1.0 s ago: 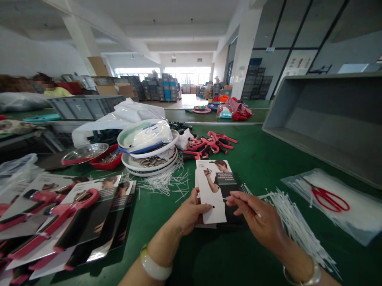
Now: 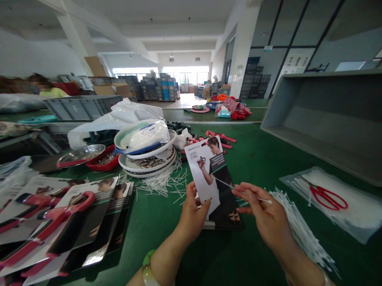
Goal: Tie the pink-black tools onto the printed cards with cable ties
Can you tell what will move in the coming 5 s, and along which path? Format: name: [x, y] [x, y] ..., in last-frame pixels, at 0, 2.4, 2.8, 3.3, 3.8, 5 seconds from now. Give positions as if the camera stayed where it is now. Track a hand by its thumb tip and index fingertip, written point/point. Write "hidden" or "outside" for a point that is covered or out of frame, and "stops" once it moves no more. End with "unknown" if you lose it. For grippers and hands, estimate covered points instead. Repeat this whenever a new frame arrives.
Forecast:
printed backing card: [211, 179] [201, 199] [195, 195] [195, 199] [224, 192] [213, 198]
white cable tie: [242, 191] [210, 185] [202, 184] [202, 183] hidden hidden
left hand: [213, 199]/[202, 184] [197, 196]/[201, 187] [191, 193]/[194, 180] [192, 193]/[195, 184] [207, 200]/[206, 186] [201, 201]/[194, 185]
right hand: [246, 189]/[239, 185] [218, 193]/[210, 198] [215, 193]/[204, 193] [212, 191]/[202, 192] [234, 183]/[229, 172] [301, 213]/[303, 220]

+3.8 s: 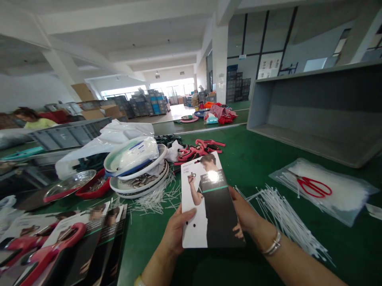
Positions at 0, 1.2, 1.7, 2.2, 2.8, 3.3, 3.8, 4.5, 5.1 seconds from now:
printed backing card: [209, 200] [204, 207] [204, 206] [207, 206] [206, 209] [206, 209] [206, 209] [200, 211] [207, 203]
white cable tie: hidden [285, 203] [294, 199] [275, 187] [209, 209] [216, 205] [225, 195] [213, 221] [211, 212]
left hand: [196, 210]/[197, 195] [193, 212]/[187, 197] [197, 212]/[187, 197] [201, 217]/[194, 196] [194, 210]/[193, 202] [186, 198]/[186, 205] [192, 204]/[188, 203] [187, 211]/[179, 214] [195, 201]/[201, 206]
right hand: [218, 189]/[215, 179] [290, 206]/[293, 213] [291, 194]/[294, 197] [269, 182]/[272, 184] [209, 211]/[211, 217] [218, 209]/[219, 209] [219, 198]/[219, 197] [211, 223]/[203, 219] [216, 217]/[204, 217]

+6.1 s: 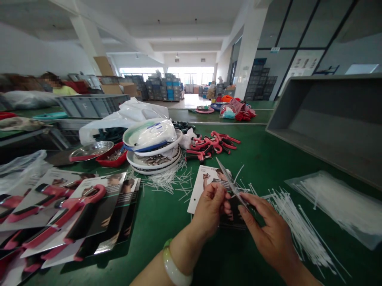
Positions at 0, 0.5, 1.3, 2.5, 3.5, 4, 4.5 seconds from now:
printed backing card: [232, 185] [235, 187] [219, 191] [216, 191] [217, 195] stops
pink-black hand gripper: hidden hidden hidden [211, 147] [215, 190] [214, 194] [219, 195]
white cable tie: [238, 174] [237, 173] [225, 175] hidden hidden hidden [217, 184]
white cable tie: [233, 196] [235, 200] [223, 193] [194, 197] [196, 199] hidden hidden
left hand: [225, 188]/[226, 195] [230, 196]/[232, 202] [221, 194]/[218, 187] [203, 200]/[197, 184] [203, 201]/[197, 186] [203, 182]/[199, 172] [216, 186]/[218, 185]
right hand: [242, 208]/[240, 195] [247, 212]/[243, 198] [232, 218]/[225, 206] [216, 148]/[209, 145] [236, 202]/[221, 202] [217, 192]/[217, 194] [219, 186]/[219, 189]

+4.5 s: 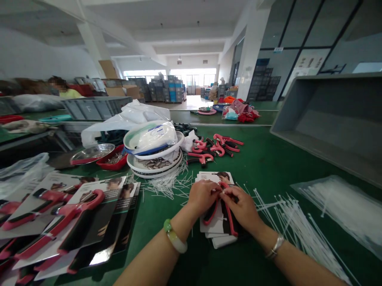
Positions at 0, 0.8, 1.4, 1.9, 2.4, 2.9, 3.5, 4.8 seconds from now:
white cable tie: [219, 191] [220, 190] [219, 189] [220, 189] [220, 188] [221, 190] [219, 194] [217, 201]
left hand: [218, 192]/[221, 191] [218, 192]/[223, 192] [218, 192]/[222, 192] [216, 192]/[223, 193] [216, 193]/[223, 194] [221, 194]/[225, 195] [220, 203]/[220, 193] [192, 203]/[185, 197]
right hand: [222, 193]/[221, 196] [221, 196]/[221, 199] [221, 198]/[221, 202] [219, 197]/[220, 201] [219, 196]/[222, 201] [221, 199]/[222, 199] [218, 194]/[216, 196] [221, 227]/[219, 226]

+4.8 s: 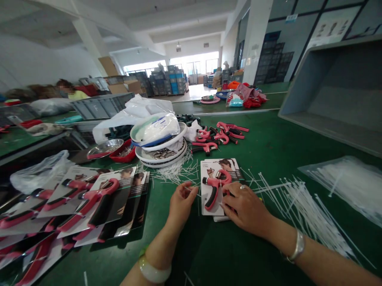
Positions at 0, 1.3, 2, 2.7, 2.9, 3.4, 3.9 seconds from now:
printed backing card: [219, 188] [219, 188] [219, 188] [220, 190] [222, 190] [228, 187] [231, 188]
pink-black hand gripper: [218, 187] [218, 187] [218, 187] [223, 189] [226, 188] [226, 188] [229, 188]
white cable tie: [214, 204] [215, 195] [215, 194] [225, 198] [229, 200] [218, 197] [218, 192]
left hand: [197, 186]/[191, 181] [209, 196]/[215, 194] [212, 197]/[215, 192] [224, 201]/[228, 199] [224, 206]/[227, 204] [217, 200]/[217, 190] [217, 193]/[213, 191]
right hand: [224, 206]/[223, 205] [219, 194]/[217, 198] [216, 195]/[218, 201] [229, 197]/[225, 200] [240, 196]/[240, 200] [224, 195]/[223, 202] [224, 191]/[224, 195]

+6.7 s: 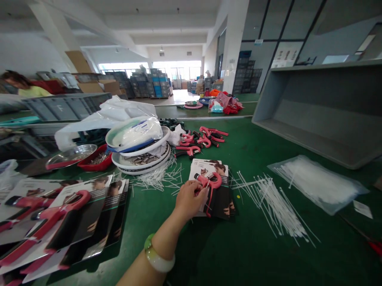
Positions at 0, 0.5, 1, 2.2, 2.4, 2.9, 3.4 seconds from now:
red-handled scissors: hidden hidden [236, 201] [235, 191] [237, 194] [236, 197] [234, 201]
left hand: [205, 188]/[204, 194] [204, 192]/[204, 195] [204, 191]/[204, 195] [204, 193]/[205, 196] [205, 195]/[207, 196] [206, 197]/[208, 198] [183, 181]/[179, 175]

